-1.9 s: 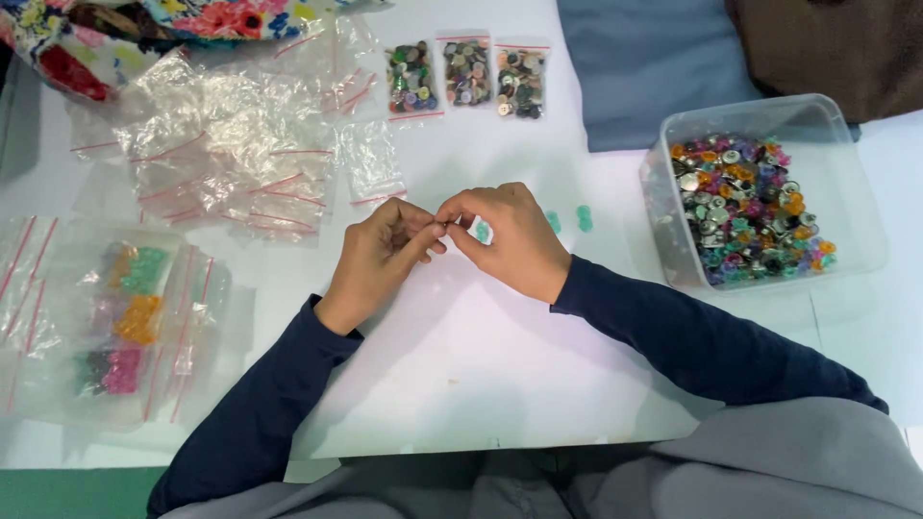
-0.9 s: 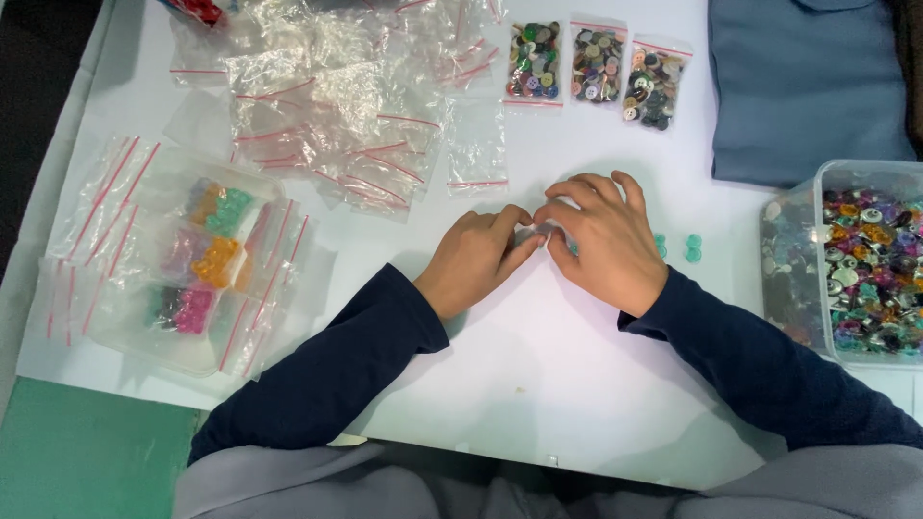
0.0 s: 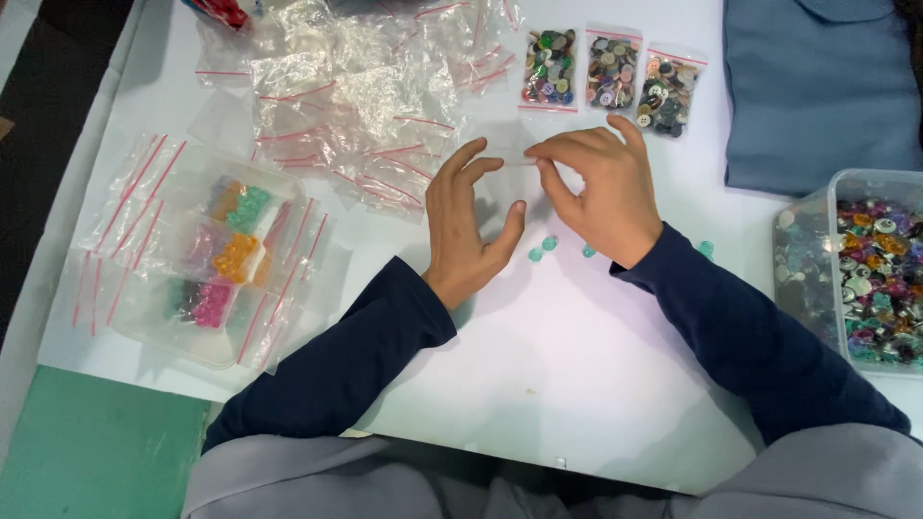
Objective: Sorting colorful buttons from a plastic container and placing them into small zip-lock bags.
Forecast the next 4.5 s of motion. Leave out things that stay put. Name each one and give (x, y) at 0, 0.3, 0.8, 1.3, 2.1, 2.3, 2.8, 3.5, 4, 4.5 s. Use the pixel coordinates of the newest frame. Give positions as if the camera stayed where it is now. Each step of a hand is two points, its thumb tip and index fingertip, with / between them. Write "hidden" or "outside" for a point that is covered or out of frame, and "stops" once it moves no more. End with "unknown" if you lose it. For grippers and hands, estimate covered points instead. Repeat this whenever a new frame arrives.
small clear zip-lock bag: (511, 153) (549, 175) (570, 278) (557, 311) (554, 301) (552, 298) (543, 299) (465, 212) (484, 214) (522, 281)
teal button: (535, 254) (535, 254) (535, 254) (535, 254) (535, 254) (535, 254) (535, 254) (535, 254) (543, 270) (569, 257)
left hand: (518, 203)/(500, 166) (512, 217)/(506, 171) (555, 261)/(559, 249) (572, 277)/(563, 273) (567, 283)/(553, 270) (550, 249)/(561, 255) (572, 287)/(585, 270) (441, 161)/(505, 170) (462, 170)/(527, 181) (528, 259)/(571, 265)
right hand: (540, 161)/(530, 158) (574, 175)/(556, 172) (605, 257)/(594, 249) (592, 281)/(594, 266) (585, 289)/(593, 286) (582, 296)/(594, 294) (584, 300)/(594, 298) (559, 284)/(557, 231) (547, 289)/(538, 282) (566, 271)/(559, 249)

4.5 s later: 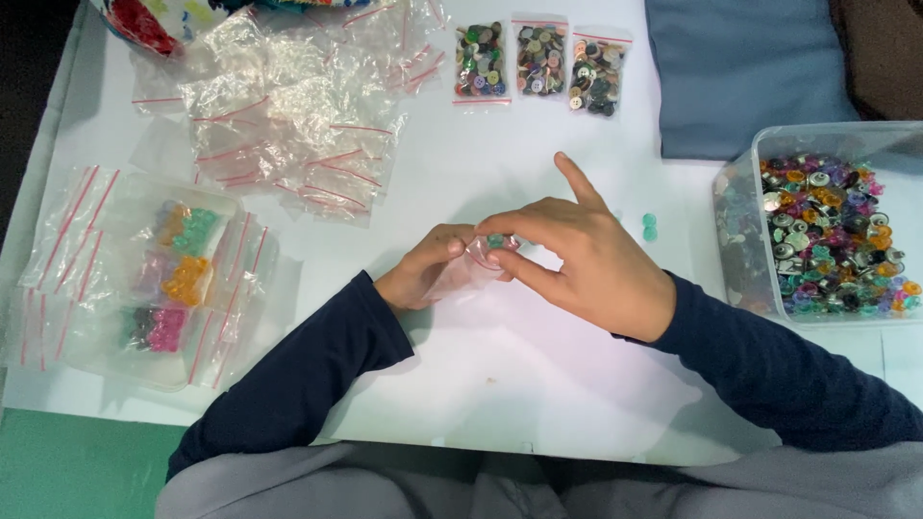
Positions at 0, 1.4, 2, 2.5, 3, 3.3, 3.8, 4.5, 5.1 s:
small clear zip-lock bag: (464, 270) (476, 252) (463, 232) (489, 277) (453, 218) (527, 248) (580, 241) (586, 250) (574, 227)
pair of teal buttons: (649, 226) (649, 226) (649, 226) (643, 218) (635, 208) (629, 201) (663, 232) (660, 179) hidden
left hand: (464, 247)/(512, 249) (465, 219)/(515, 231) (431, 186)/(497, 193) (483, 250)/(531, 263) (421, 175)/(481, 181) (514, 207)/(565, 227) (566, 195)/(622, 216) (573, 214)/(628, 236) (553, 190)/(611, 206)
right hand: (493, 254)/(484, 234) (519, 213)/(517, 202) (559, 242)/(548, 231) (519, 256)/(510, 243) (628, 238)/(609, 251) (633, 208)/(620, 192) (671, 190)/(672, 207) (656, 185)/(653, 171) (619, 224)/(661, 140)

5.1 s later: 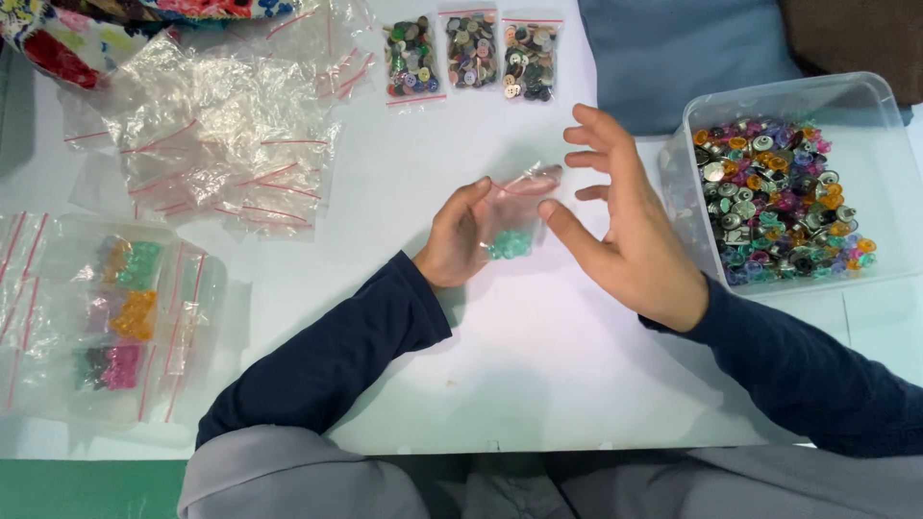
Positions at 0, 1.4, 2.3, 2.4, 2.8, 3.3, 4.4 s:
small clear zip-lock bag: (516, 215) (564, 181) (582, 190) (581, 189) (572, 195) (580, 183) (570, 185)
left hand: (490, 179)/(553, 188) (533, 234)/(534, 200) (533, 227)/(535, 197) (532, 227)/(533, 200) (533, 230)/(535, 202) (532, 223)/(537, 200) (532, 223)/(535, 210)
right hand: (547, 208)/(579, 117) (554, 210)/(554, 199) (546, 217)/(547, 204) (548, 218)/(548, 206) (550, 218)/(557, 201) stops

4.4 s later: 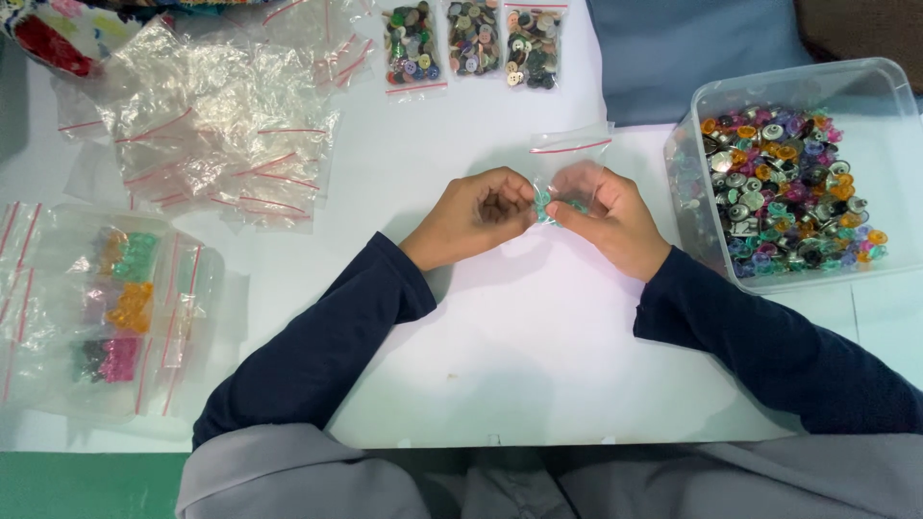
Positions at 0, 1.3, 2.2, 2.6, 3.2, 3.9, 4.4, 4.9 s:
small clear zip-lock bag: (568, 177) (552, 183) (553, 172) (542, 177) (538, 179) (544, 170) (534, 185) (542, 196)
left hand: (529, 216)/(532, 203) (522, 214)/(522, 209) (519, 199)/(523, 187) (520, 187)/(519, 187) (535, 210)/(525, 208) (531, 213)/(517, 206) (540, 222)/(528, 207) (535, 224)/(528, 214)

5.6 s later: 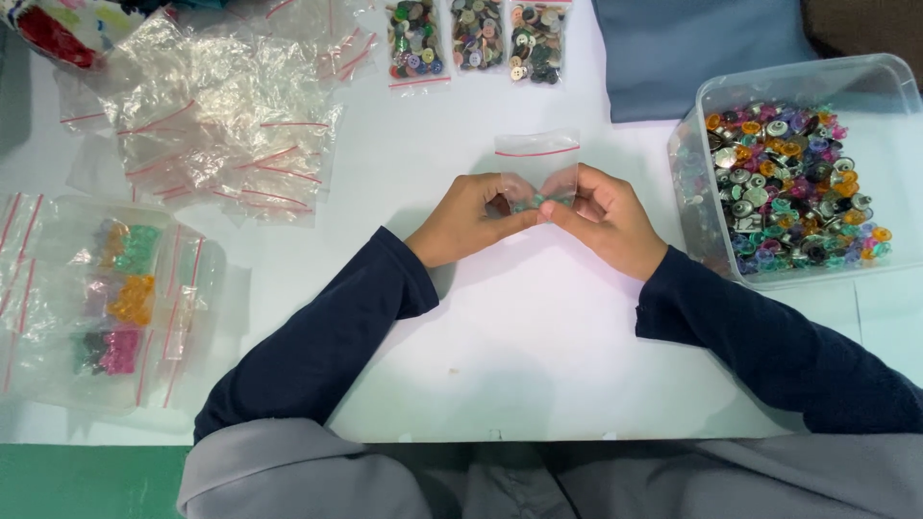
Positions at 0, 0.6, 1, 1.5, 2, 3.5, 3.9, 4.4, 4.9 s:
small clear zip-lock bag: (537, 174) (557, 167) (556, 169) (550, 168) (534, 169) (525, 172) (518, 173) (512, 183) (507, 184)
left hand: (541, 218)/(533, 207) (539, 225)/(533, 204) (541, 226)/(532, 205) (539, 213)/(522, 208) (539, 214)/(531, 199) (540, 198)/(538, 189) (536, 206)/(538, 197) (533, 201)/(532, 200) (538, 209)/(533, 202)
right hand: (545, 208)/(542, 194) (561, 190)/(552, 187) (551, 201)/(548, 196) (565, 203)/(564, 187) (555, 208)/(561, 178) (540, 221)/(547, 194) (544, 220)/(555, 177) (544, 218)/(554, 180) (543, 220)/(550, 185)

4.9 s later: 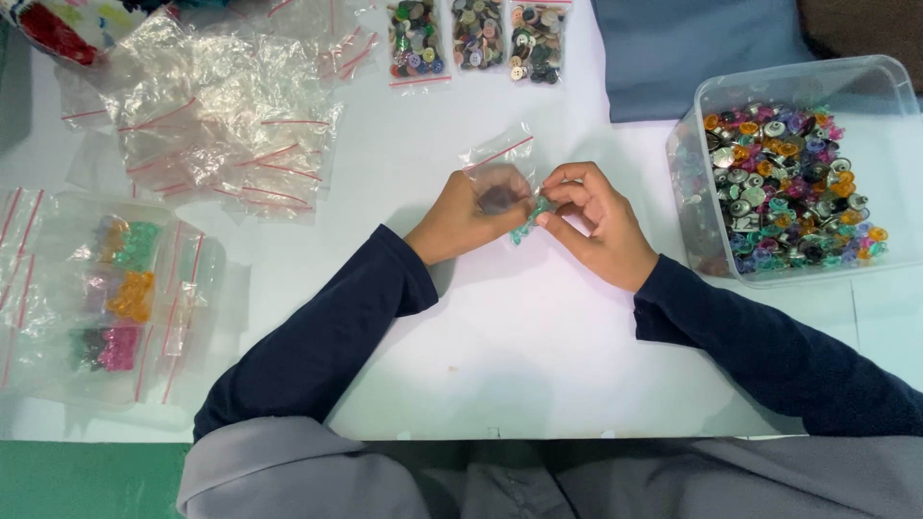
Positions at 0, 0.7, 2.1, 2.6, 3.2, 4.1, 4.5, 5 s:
small clear zip-lock bag: (506, 182) (508, 179) (549, 167) (552, 175) (556, 180) (561, 181) (571, 175) (574, 179)
left hand: (537, 207)/(531, 200) (534, 198)/(527, 192) (532, 198)/(525, 195) (532, 207)/(526, 200) (531, 209)/(529, 199) (534, 209)/(531, 196) (540, 234)/(523, 216) (537, 226)/(525, 218)
right hand: (541, 218)/(548, 183) (547, 210)/(555, 179) (561, 191)/(562, 185) (545, 214)/(548, 194) (541, 215)/(539, 201) (545, 232)/(546, 190) (547, 226)/(555, 179) (551, 218)/(554, 183)

